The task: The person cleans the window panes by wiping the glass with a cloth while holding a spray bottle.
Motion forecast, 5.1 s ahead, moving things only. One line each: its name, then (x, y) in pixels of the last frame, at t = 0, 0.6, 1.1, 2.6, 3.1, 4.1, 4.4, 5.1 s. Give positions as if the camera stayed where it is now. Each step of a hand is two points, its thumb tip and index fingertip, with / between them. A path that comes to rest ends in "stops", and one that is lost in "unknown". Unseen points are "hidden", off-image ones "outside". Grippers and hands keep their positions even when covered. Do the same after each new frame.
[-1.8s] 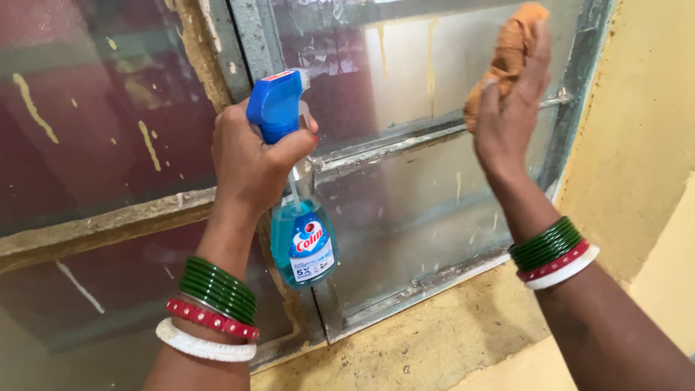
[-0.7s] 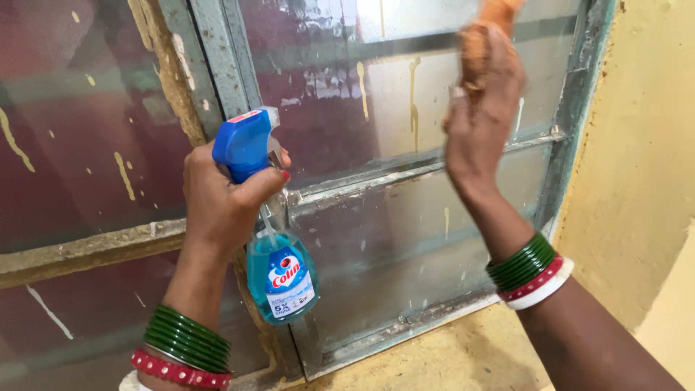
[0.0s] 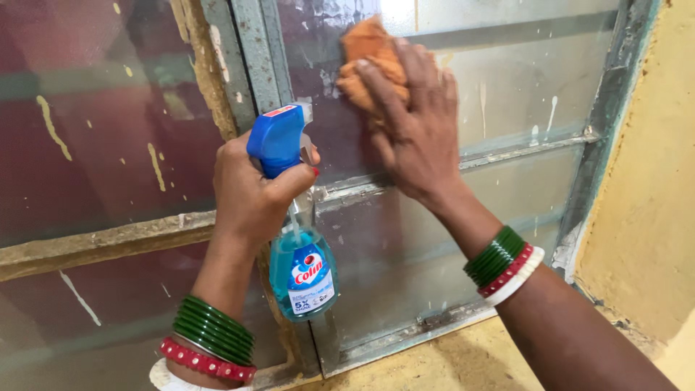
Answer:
blue Colin spray bottle: (295, 222) (288, 221) (285, 224) (289, 216) (369, 190) (391, 197) (398, 201) (384, 203)
orange cloth: (375, 67) (479, 23) (335, 20) outside outside (592, 15) (585, 59) (538, 124)
left hand: (308, 170)/(307, 156) (303, 167)/(302, 153) (301, 171)/(299, 156) (302, 159)/(303, 149) (385, 119)/(377, 123) (394, 147)/(402, 138) (400, 149)/(407, 140) (394, 142)/(400, 138)
right hand: (378, 128)/(367, 66) (468, 60)/outside (350, 84)/(332, 15) (508, 19)/outside outside (560, 49)/outside (553, 101)/(595, 52) (512, 165)/(537, 116)

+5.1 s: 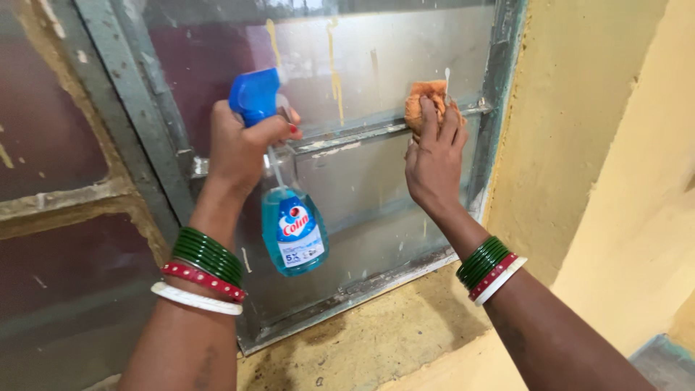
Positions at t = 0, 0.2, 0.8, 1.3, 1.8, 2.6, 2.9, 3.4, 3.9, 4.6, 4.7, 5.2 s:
blue Colin spray bottle: (279, 180) (278, 190) (276, 210) (286, 203) (274, 213) (238, 241) (234, 246) (232, 249) (225, 252) (223, 281) (223, 286) (234, 305)
orange cloth: (430, 108) (417, 112) (338, 156) (370, 150) (330, 172) (319, 167) (313, 171) (282, 168) (283, 222) (284, 206) (289, 217) (251, 187)
left hand: (283, 124)/(291, 120) (286, 130)/(291, 128) (294, 147)/(283, 151) (307, 150)/(291, 154) (283, 155)/(273, 150) (245, 195)/(240, 185) (245, 199)/(241, 188) (245, 202)/(237, 184) (239, 200)/(234, 192) (235, 232)/(230, 221) (239, 245)/(232, 234) (248, 273)/(243, 261)
right hand: (413, 145)/(427, 100) (397, 153)/(412, 103) (342, 197)/(340, 144) (357, 182)/(375, 133) (327, 210)/(317, 163) (318, 213)/(311, 161) (312, 213)/(299, 167) (289, 216)/(268, 171) (296, 253)/(265, 232) (284, 244)/(258, 218) (288, 257)/(264, 233) (264, 228)/(241, 194)

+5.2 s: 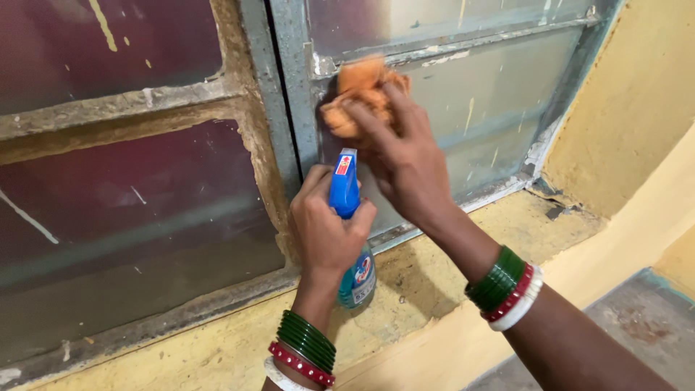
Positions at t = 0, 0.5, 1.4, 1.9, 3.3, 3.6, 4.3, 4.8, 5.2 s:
blue Colin spray bottle: (350, 232) (356, 244) (372, 242) (381, 238) (394, 232) (439, 220) (444, 207) stops
orange cloth: (363, 98) (371, 155) (465, 94) (391, 80) (483, 83) (532, 63) (525, 63) (547, 60) (566, 58)
left hand: (365, 198)/(353, 185) (365, 210)/(352, 197) (380, 204)/(365, 202) (389, 197)/(374, 197) (402, 193)/(388, 193) (443, 183)/(429, 184) (445, 169)/(432, 173) (448, 169)/(430, 168) (451, 171)/(435, 172)
right hand: (368, 150)/(357, 104) (384, 192)/(356, 175) (452, 130)/(462, 72) (395, 127)/(382, 95) (484, 123)/(485, 74) (520, 96)/(538, 44) (514, 109)/(519, 58) (538, 95)/(553, 47) (549, 89)/(573, 42)

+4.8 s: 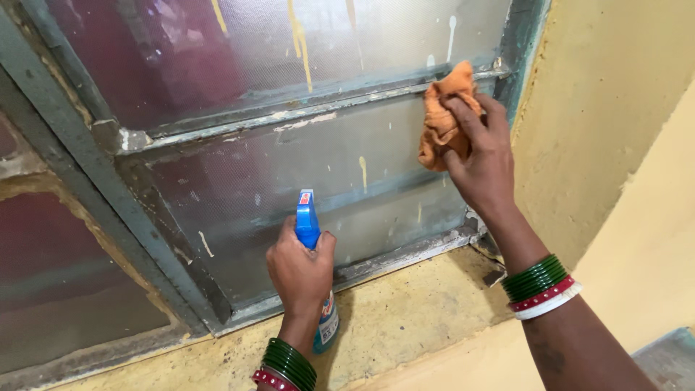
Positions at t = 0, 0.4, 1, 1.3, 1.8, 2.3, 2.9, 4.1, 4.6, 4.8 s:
blue Colin spray bottle: (316, 272) (320, 273) (317, 275) (317, 279) (307, 294) (282, 305) (280, 307) (235, 332) (208, 334) (201, 332)
orange cloth: (448, 115) (476, 111) (470, 153) (468, 179) (404, 230) (455, 207) (363, 237) (409, 182) (292, 234) (348, 187)
left hand: (325, 232)/(310, 228) (329, 234)/(314, 232) (327, 234)/(312, 230) (325, 239)/(311, 234) (318, 258)/(305, 259) (294, 265)/(283, 266) (294, 265)/(282, 261) (247, 285)/(236, 280) (219, 286)/(205, 283) (211, 283)/(199, 284)
right hand: (445, 151)/(449, 102) (464, 143)/(479, 95) (454, 183)/(478, 137) (448, 207)/(481, 168) (400, 245)/(427, 214) (440, 221)/(475, 194) (359, 254)/(380, 222) (395, 205)/(416, 168) (308, 264)/(287, 230) (345, 225)/(342, 183)

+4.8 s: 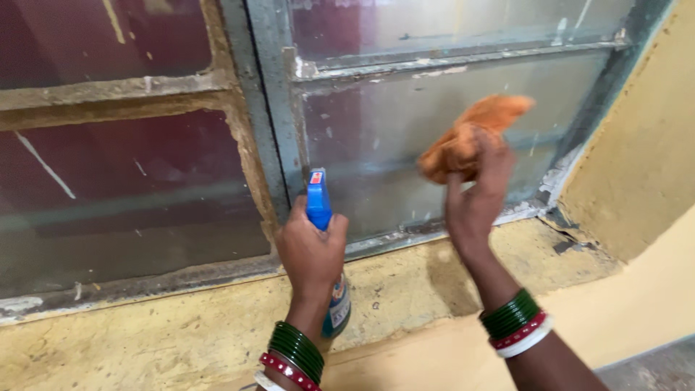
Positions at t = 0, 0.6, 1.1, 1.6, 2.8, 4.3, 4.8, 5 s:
blue Colin spray bottle: (327, 255) (317, 255) (318, 258) (314, 260) (255, 268) (267, 261) stops
orange cloth: (469, 138) (371, 175) (434, 123) (413, 126) (374, 103) (347, 199) (339, 177) (339, 198)
left hand: (338, 213)/(324, 214) (331, 211)/(317, 212) (331, 213)/(319, 215) (326, 214)/(312, 216) (272, 228)/(262, 226) (280, 218)/(265, 218) stops
right hand: (455, 176)/(469, 133) (386, 211)/(372, 174) (415, 162)/(425, 116) (396, 166)/(397, 123) (357, 139)/(365, 93) (343, 240)/(337, 198) (326, 219)/(325, 183) (329, 236)/(328, 199)

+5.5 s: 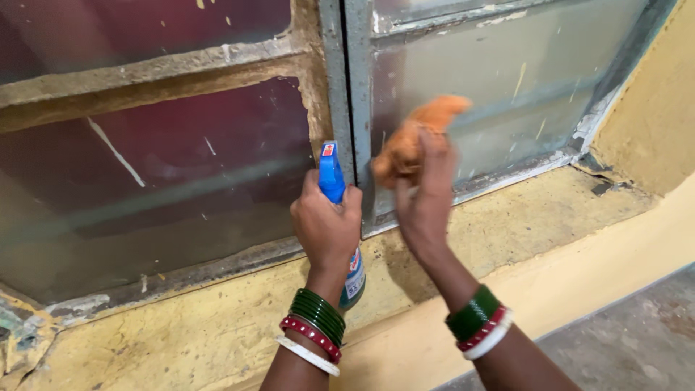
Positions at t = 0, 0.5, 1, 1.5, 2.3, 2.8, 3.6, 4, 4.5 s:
blue Colin spray bottle: (341, 226) (345, 227) (353, 229) (358, 231) (353, 235) (346, 234) (340, 236) (369, 230) (426, 217)
orange cloth: (416, 140) (405, 170) (477, 144) (406, 165) (400, 104) (440, 139) (411, 134) (464, 161) (440, 96)
left hand: (351, 183)/(336, 187) (354, 184)/(340, 186) (364, 186)/(347, 181) (369, 187)/(351, 184) (364, 193)/(345, 190) (362, 194)/(343, 185) (356, 193)/(341, 195) (388, 192)/(372, 184) (440, 181)/(423, 177)
right hand: (407, 178)/(426, 132) (400, 202)/(397, 164) (450, 168)/(480, 131) (408, 207)/(398, 167) (408, 159)/(411, 106) (436, 178)/(434, 134) (411, 181)/(401, 133) (453, 190)/(456, 150) (441, 149)/(435, 100)

